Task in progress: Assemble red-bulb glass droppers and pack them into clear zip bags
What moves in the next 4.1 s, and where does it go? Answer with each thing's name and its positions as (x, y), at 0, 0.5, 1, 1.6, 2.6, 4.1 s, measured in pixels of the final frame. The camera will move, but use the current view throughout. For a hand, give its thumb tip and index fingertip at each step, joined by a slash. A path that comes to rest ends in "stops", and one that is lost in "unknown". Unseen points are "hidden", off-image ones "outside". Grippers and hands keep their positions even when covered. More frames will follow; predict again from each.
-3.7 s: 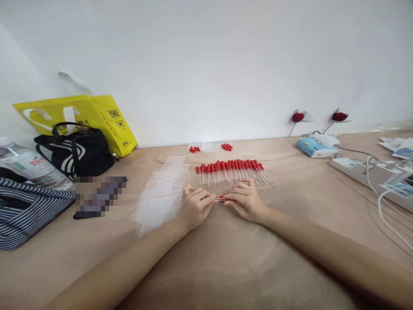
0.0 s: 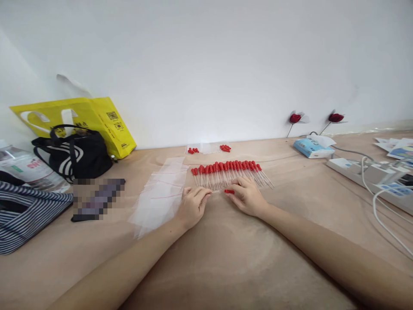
red rubber bulb: (229, 191) (227, 197) (225, 200) (227, 202) (192, 172) (193, 172)
clear glass dropper tube: (212, 192) (213, 197) (214, 199) (215, 201) (192, 183) (192, 183)
clear zip bag: (157, 218) (157, 218) (157, 218) (157, 218) (157, 218) (162, 224)
left hand: (208, 195)/(212, 195) (210, 197)/(216, 198) (204, 200)/(216, 200) (207, 202)/(216, 203) (195, 181)/(196, 180) (171, 199)/(172, 194)
right hand: (229, 195)/(226, 192) (226, 199)/(223, 198) (224, 203)/(224, 204) (221, 204)/(224, 205) (229, 194)/(226, 181) (229, 197)/(224, 194)

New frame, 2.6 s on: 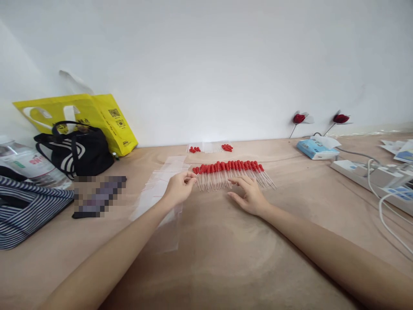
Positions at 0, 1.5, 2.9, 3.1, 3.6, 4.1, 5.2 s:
clear zip bag: (163, 226) (161, 223) (224, 211) (225, 211) (225, 210) (226, 209) (226, 206)
left hand: (196, 180)/(197, 179) (172, 198)/(172, 193) (211, 203)/(205, 204) (213, 204)/(206, 208) (216, 200)/(209, 207) (211, 195)/(206, 195) unknown
right hand: (230, 194)/(228, 181) (230, 197)/(225, 193) (222, 232)/(217, 198) (222, 232)/(217, 198) (224, 232)/(220, 194) (228, 227)/(222, 192) (228, 219)/(222, 195)

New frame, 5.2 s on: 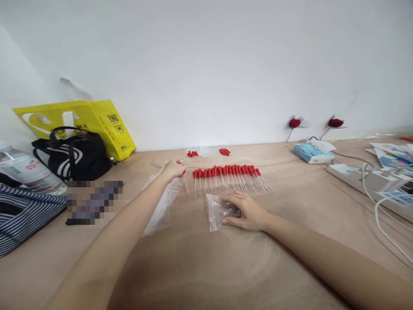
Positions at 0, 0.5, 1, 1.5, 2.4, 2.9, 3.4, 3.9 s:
red-bulb glass dropper: (195, 182) (195, 182) (195, 182) (195, 182) (195, 182) (195, 180) (184, 179) (176, 200)
red rubber bulb: hidden (181, 194) (204, 212) (212, 214) stops
clear glass dropper tube: hidden (199, 206) (220, 211) (229, 212) stops
right hand: (225, 225)/(219, 200) (225, 225)/(219, 200) (225, 225)/(220, 201) (240, 230)/(228, 199) (232, 235)/(223, 204) stops

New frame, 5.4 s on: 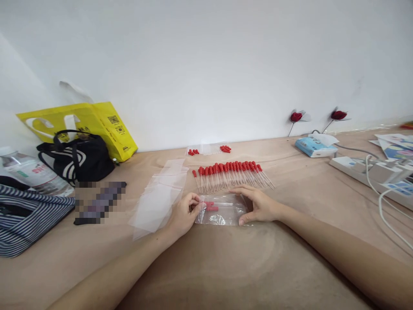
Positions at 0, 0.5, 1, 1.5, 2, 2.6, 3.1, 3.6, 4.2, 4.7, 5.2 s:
red-bulb glass dropper: (196, 181) (196, 181) (195, 179) (175, 193) (191, 203) (219, 211) (220, 210) (220, 210) (220, 210) (220, 210) hidden
red-bulb glass dropper: (201, 179) (201, 179) (201, 179) (201, 179) (201, 179) (201, 179) (201, 179) (193, 187) (182, 198) (195, 213) (210, 214)
left hand: (204, 203)/(200, 204) (200, 202)/(203, 203) (198, 162)/(196, 161) (168, 181)/(165, 179) (182, 198)/(178, 195) (202, 214)/(205, 215) (196, 192)/(193, 192) unknown
right hand: (240, 226)/(228, 193) (239, 224)/(230, 195) (239, 224)/(230, 197) (238, 224)/(229, 197) (238, 223)/(229, 198) (238, 224)/(229, 197) (238, 224)/(229, 197) (238, 224)/(230, 198) (238, 224)/(229, 198) (238, 224)/(229, 199) (236, 223)/(225, 206)

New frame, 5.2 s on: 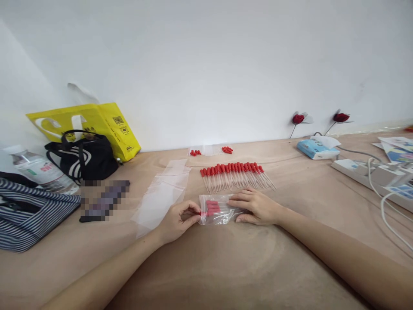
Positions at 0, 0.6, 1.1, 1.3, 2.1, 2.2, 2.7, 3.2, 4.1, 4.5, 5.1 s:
red-bulb glass dropper: (212, 214) (223, 214) (218, 210) (218, 210) (218, 210) (218, 210) (218, 210) (218, 210) hidden hidden hidden
red-bulb glass dropper: (204, 180) (204, 180) (204, 180) (204, 179) (180, 190) (180, 193) (178, 197) (183, 198) (215, 199) (218, 198) hidden
left hand: (199, 217)/(200, 216) (208, 218)/(200, 220) (200, 189)/(198, 189) (207, 175)/(204, 175) (175, 183)/(168, 176) (174, 189)/(168, 183) (171, 192)/(165, 189) (176, 194)/(171, 193) (200, 204)/(200, 198) (204, 201)/(198, 203) (208, 206)/(202, 201)

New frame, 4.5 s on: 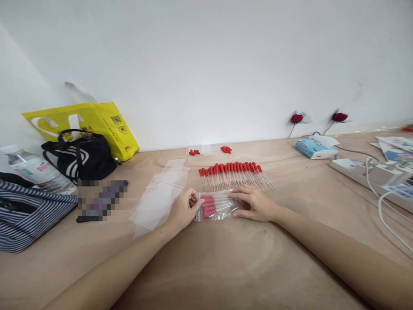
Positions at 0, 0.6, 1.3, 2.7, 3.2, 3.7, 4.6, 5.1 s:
clear zip bag: (218, 206) (217, 211) (183, 199) (185, 176) stops
clear zip bag: (154, 208) hidden hidden (176, 240) (220, 211) (244, 225) (226, 209) (226, 207)
left hand: (203, 201)/(197, 202) (207, 205)/(201, 200) (174, 197)/(164, 194) (185, 211)/(183, 205) (218, 207)/(216, 197) (223, 211)/(219, 210) (216, 198)/(216, 207) (202, 178)/(199, 181)
right hand: (235, 218)/(227, 198) (237, 224)/(226, 204) (237, 224)/(226, 204) (234, 223)/(226, 204) (234, 198)/(224, 194) (230, 199)/(223, 196) (226, 229)/(221, 192) (225, 221)/(222, 193)

